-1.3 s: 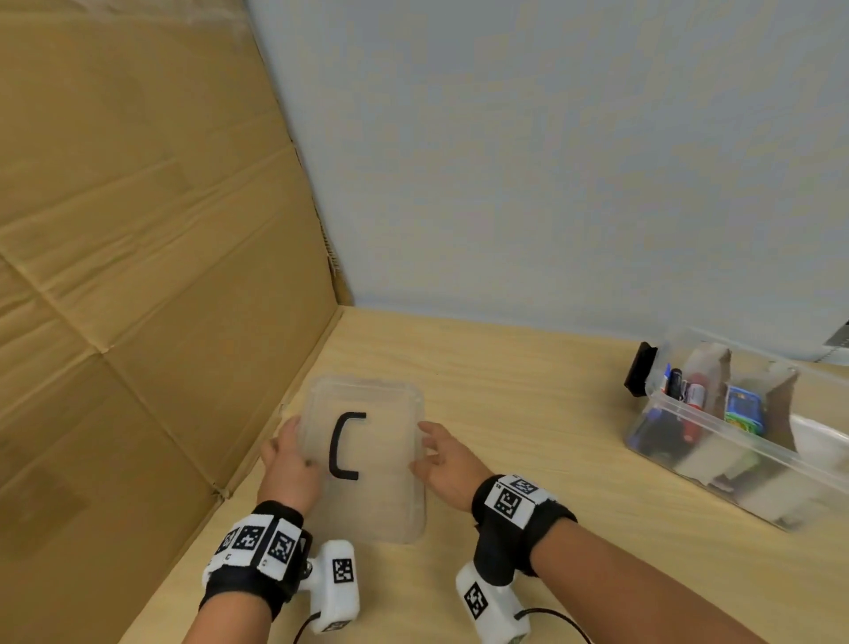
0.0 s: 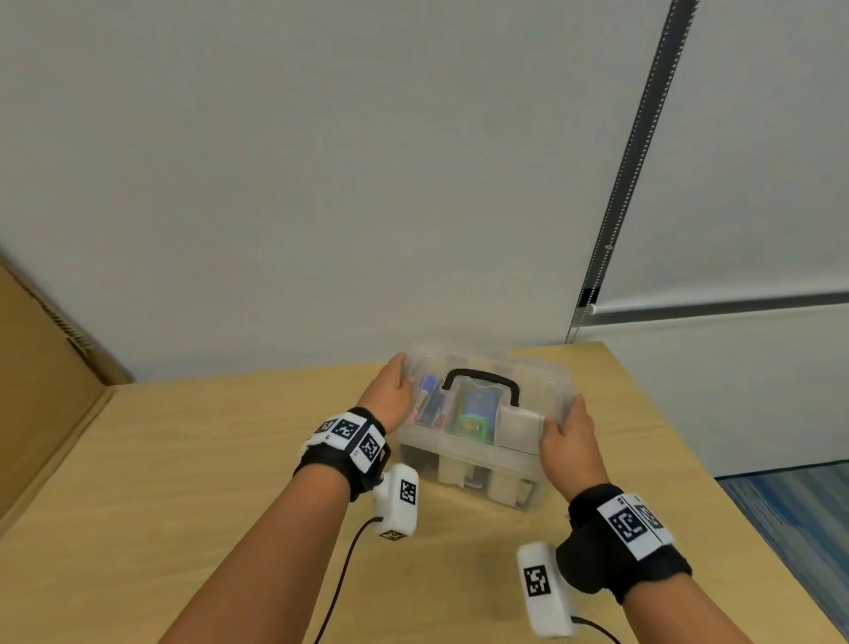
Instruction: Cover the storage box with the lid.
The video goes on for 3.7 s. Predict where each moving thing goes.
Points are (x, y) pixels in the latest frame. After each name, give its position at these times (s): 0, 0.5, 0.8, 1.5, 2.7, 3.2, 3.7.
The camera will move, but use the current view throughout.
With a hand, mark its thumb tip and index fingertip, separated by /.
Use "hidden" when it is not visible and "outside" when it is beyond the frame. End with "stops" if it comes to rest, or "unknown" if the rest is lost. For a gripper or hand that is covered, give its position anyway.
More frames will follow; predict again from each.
clear plastic lid with black handle: (486, 402) (459, 399) stops
clear storage box with stationery: (478, 445) (461, 438) stops
left hand: (411, 375)/(403, 353) (396, 393)/(389, 372) (400, 395)/(378, 373) (420, 399)/(368, 378) (426, 395)/(375, 375) (424, 397)/(374, 378) (414, 423)/(371, 380)
right hand: (550, 420)/(576, 392) (541, 391)/(546, 367) (532, 391)/(543, 369) (493, 396)/(533, 374) (483, 381)/(539, 377) (484, 381)/(533, 379) (513, 390)/(551, 365)

